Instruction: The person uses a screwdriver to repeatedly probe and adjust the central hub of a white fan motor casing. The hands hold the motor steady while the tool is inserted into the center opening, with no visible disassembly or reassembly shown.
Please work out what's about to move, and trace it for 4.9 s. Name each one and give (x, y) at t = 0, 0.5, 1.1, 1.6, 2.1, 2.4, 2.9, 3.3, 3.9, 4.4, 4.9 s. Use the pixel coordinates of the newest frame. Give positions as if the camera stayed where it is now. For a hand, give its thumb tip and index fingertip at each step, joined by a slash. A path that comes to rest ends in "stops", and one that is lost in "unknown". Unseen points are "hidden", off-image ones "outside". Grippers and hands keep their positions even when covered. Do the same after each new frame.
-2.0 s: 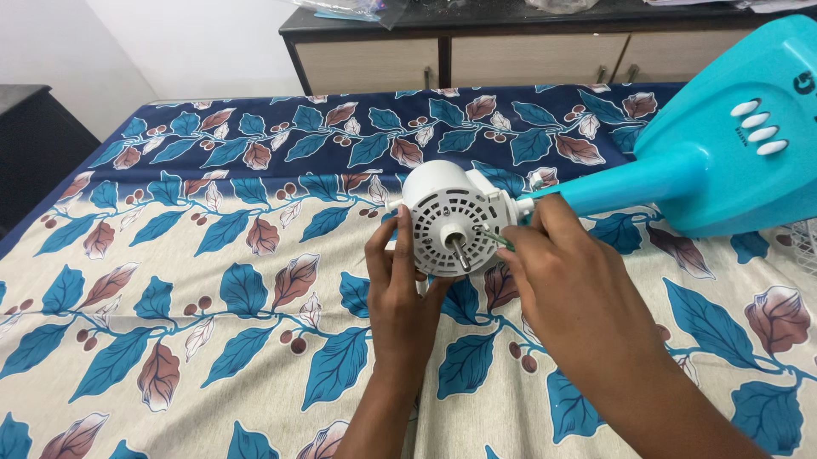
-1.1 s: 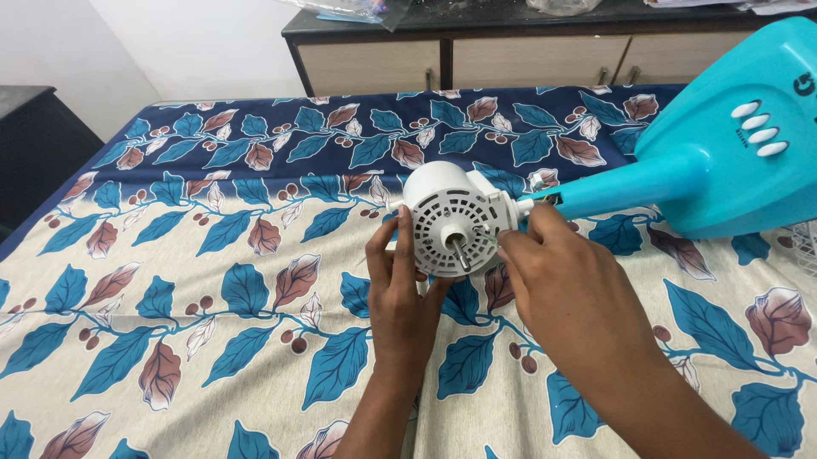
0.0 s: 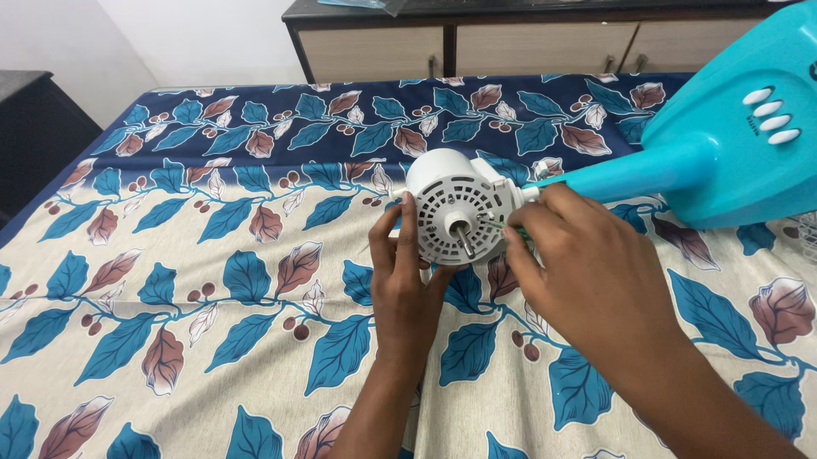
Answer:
green-handled screwdriver: (508, 228) (506, 226) (501, 231) (501, 235) (498, 229) (530, 206) (485, 226) (473, 233) (479, 234) (488, 235) (483, 231)
right hand: (511, 237)/(523, 232) (507, 239)/(517, 231) (507, 248)/(524, 250) (495, 254)/(513, 243) (511, 258)/(510, 241) (538, 223)/(555, 224) (485, 238)/(493, 219) (482, 243)/(486, 219) (493, 239)/(483, 220) (483, 242)/(467, 212) (481, 231)/(493, 220)

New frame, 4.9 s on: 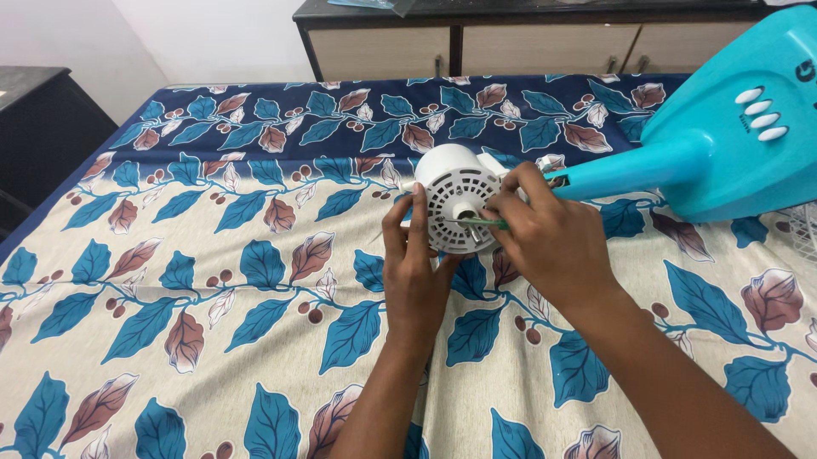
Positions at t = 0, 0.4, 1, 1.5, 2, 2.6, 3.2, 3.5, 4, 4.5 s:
green-handled screwdriver: (488, 222) (494, 221) (493, 225) (493, 227) (496, 227) (496, 226) (492, 226) (493, 229) (494, 230) (504, 235)

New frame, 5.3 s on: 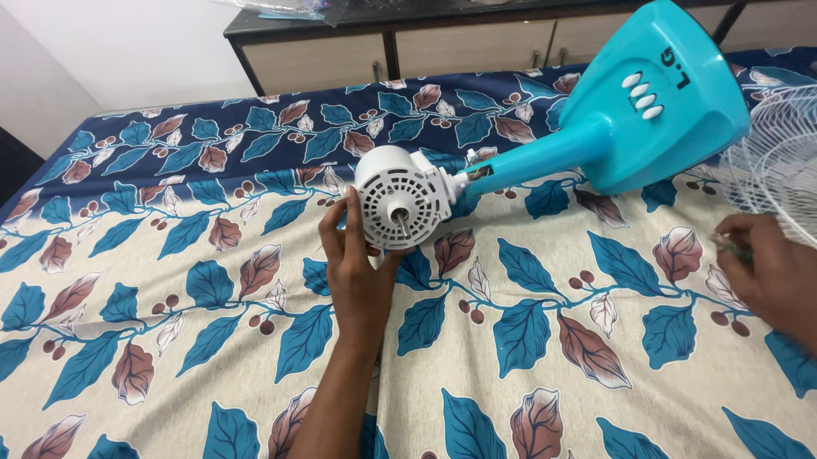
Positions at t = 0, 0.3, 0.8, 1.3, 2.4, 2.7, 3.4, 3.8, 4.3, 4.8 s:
green-handled screwdriver: (738, 251) (753, 231) (764, 224) (475, 247) (459, 255) (461, 255) (457, 257) (456, 260) (444, 253) (431, 243)
right hand: (723, 249)/(735, 236) (730, 233)/(739, 227) (719, 222)/(727, 222) (465, 247)/(455, 229) (456, 257)/(447, 243) (457, 257)/(453, 235) (451, 265)/(445, 245) (441, 262)/(434, 242) (439, 263)/(432, 236) (443, 269)/(432, 235)

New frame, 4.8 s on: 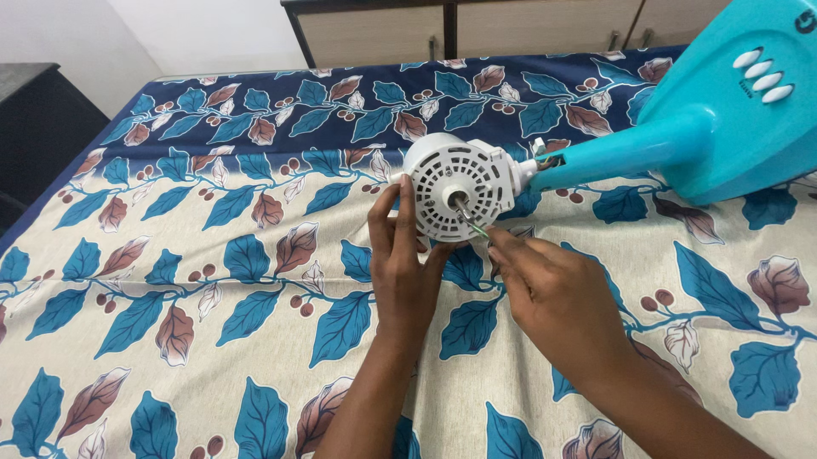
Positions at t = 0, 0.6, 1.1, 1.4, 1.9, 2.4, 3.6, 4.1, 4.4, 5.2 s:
green-handled screwdriver: (486, 236) (487, 232) (484, 224) (485, 231) (508, 233) (498, 254) (493, 247) (489, 247) (494, 252) (495, 251)
right hand: (497, 265)/(488, 227) (493, 241)/(494, 242) (511, 248)/(496, 218) (483, 239)/(495, 243) (487, 233)/(485, 217) (489, 253)/(485, 240) (494, 249)/(476, 244) (483, 253)/(474, 244) (483, 252)/(477, 236) (485, 250)/(484, 234)

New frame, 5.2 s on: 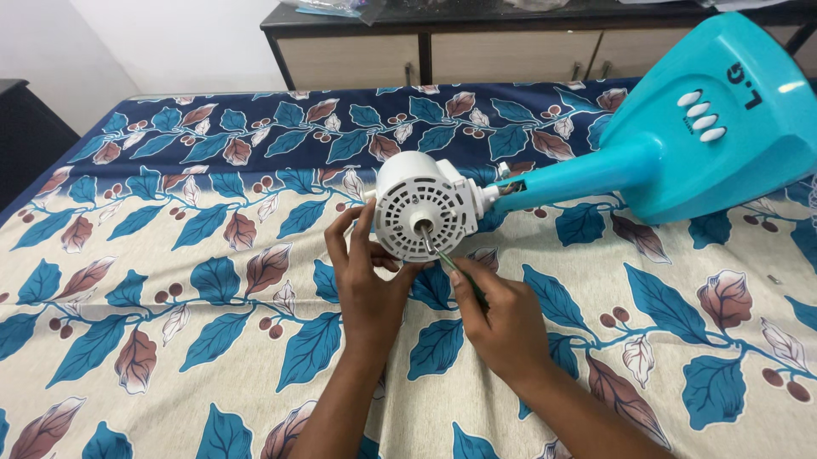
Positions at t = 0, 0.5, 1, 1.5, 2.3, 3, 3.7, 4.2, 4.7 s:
green-handled screwdriver: (462, 277) (476, 277) (473, 280) (476, 282) (468, 278) (471, 267) (448, 259) (465, 271) (449, 255)
right hand: (452, 276)/(451, 260) (459, 282)/(466, 268) (457, 280)/(458, 265) (456, 280)/(458, 265) (453, 276)/(455, 268) (454, 265)/(444, 256) (453, 280)/(456, 256) (451, 268)/(445, 267) (467, 285)/(461, 251)

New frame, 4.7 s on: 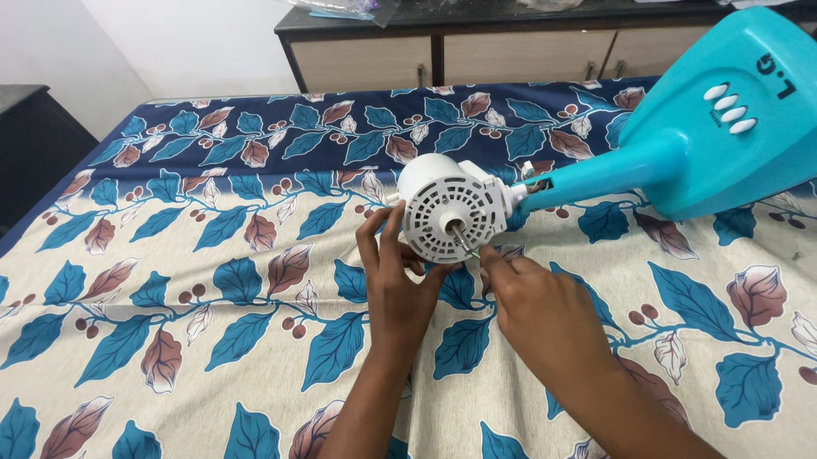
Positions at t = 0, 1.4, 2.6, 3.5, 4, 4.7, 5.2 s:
green-handled screwdriver: (477, 255) (494, 267) (498, 270) (502, 266) (504, 267) (484, 260) (486, 263)
right hand: (497, 285)/(490, 252) (483, 263)/(486, 288) (482, 272)/(486, 267) (487, 268)/(484, 249) (485, 264)/(480, 249) (501, 281)/(485, 255) (490, 280)/(486, 255)

